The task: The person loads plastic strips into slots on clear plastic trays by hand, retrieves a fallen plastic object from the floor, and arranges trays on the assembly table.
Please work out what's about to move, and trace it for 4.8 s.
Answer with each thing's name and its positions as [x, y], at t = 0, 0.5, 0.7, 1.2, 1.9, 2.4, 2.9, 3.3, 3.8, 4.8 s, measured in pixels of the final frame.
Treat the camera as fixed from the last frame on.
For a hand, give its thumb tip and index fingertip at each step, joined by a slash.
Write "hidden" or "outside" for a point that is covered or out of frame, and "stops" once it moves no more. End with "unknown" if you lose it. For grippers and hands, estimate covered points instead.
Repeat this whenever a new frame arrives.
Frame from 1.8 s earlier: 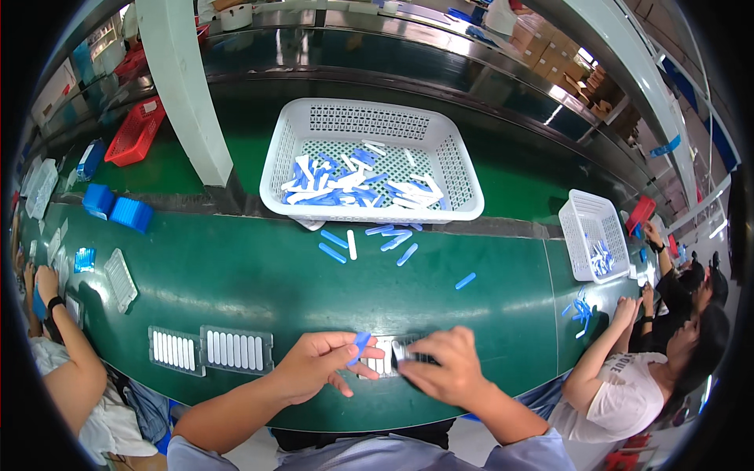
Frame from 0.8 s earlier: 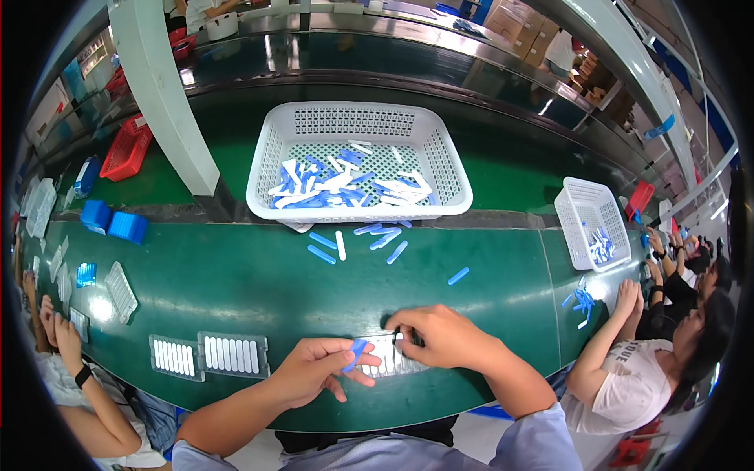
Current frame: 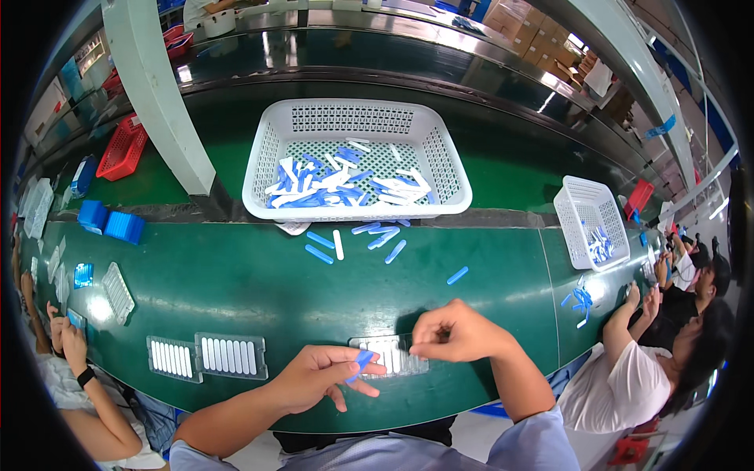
clear tray of white strips: [389, 356] [389, 356] [389, 356] [389, 356] [389, 356] [388, 356] [389, 354] [292, 351] [171, 345] [169, 349]
clear tray of white strips: [231, 356] [231, 356] [231, 356] [231, 356] [231, 356] [231, 356] [231, 356] [231, 356] [128, 348] [130, 347]
empty clear plastic tray: [118, 293] [118, 293] [118, 293] [118, 293] [118, 293] [118, 293] [118, 293] [118, 293] [118, 293] [284, 245]
blue and white plastic strip: [360, 363] [373, 369] [404, 338] [409, 354] [413, 353] [416, 354] hidden hidden hidden hidden
blue and white plastic strip: [358, 366] [366, 375] [367, 378] [361, 371] [363, 373] [334, 346] [290, 385] [258, 412] hidden hidden
left hand: [359, 364]/[376, 356] [366, 368]/[384, 363] [367, 376]/[384, 373] [362, 368]/[378, 363] [364, 368]/[381, 365] [336, 355]/[347, 346] [376, 381]/[366, 342] [280, 406]/[263, 390] [134, 330]/[124, 329] [324, 265]/[323, 265]
right hand: [421, 346]/[416, 344] [388, 368]/[384, 351] [424, 327]/[420, 330] [411, 349]/[401, 328] [421, 368]/[429, 366] [424, 371]/[431, 334] [411, 371]/[415, 329] [324, 372]/[313, 325] [193, 367]/[173, 325] [291, 241]/[294, 204]

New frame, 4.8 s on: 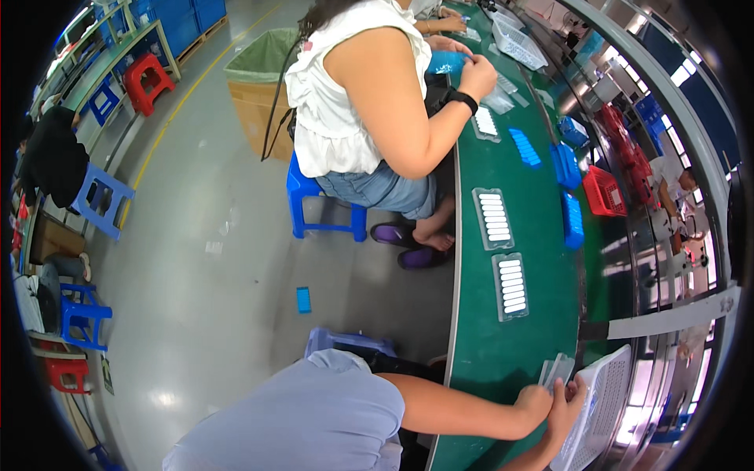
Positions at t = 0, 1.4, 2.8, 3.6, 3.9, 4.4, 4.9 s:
empty clear plastic tray: [555, 376] [503, 451] hidden hidden hidden hidden hidden
empty clear plastic tray: [562, 372] outside hidden hidden hidden hidden hidden
flat blue plastic packet: [304, 299] [304, 299] [304, 299] [314, 304] [315, 307] [319, 306] [312, 303]
left hand: [541, 407]/[540, 406] [475, 463]/[510, 438] [478, 422]/[521, 391] [325, 308]/[308, 313] [324, 313]/[308, 319] [321, 318]/[320, 319] [318, 322]/[312, 323]
right hand: [561, 384]/[577, 377] outside [500, 427]/[502, 428] [448, 304]/[458, 306] [453, 295]/[461, 296] [459, 304]/[464, 302] [458, 325]/[469, 319]

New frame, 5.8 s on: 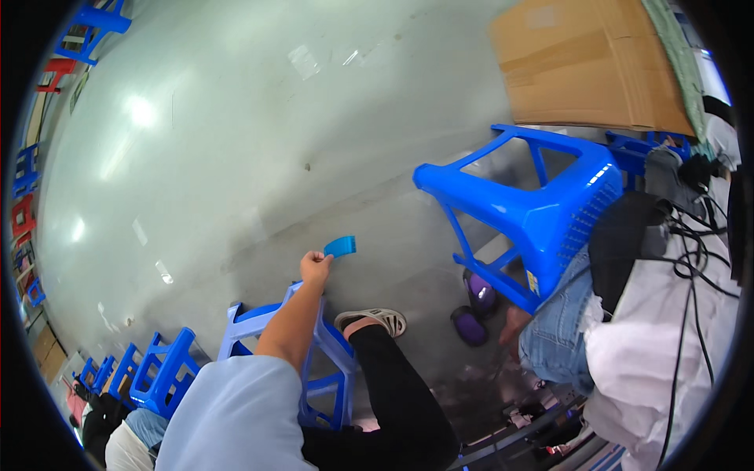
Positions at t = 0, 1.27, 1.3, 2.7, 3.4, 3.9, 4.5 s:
flat blue plastic packet: [341, 246] outside outside outside stops
left hand: [332, 256]/[325, 259] outside outside outside outside outside outside

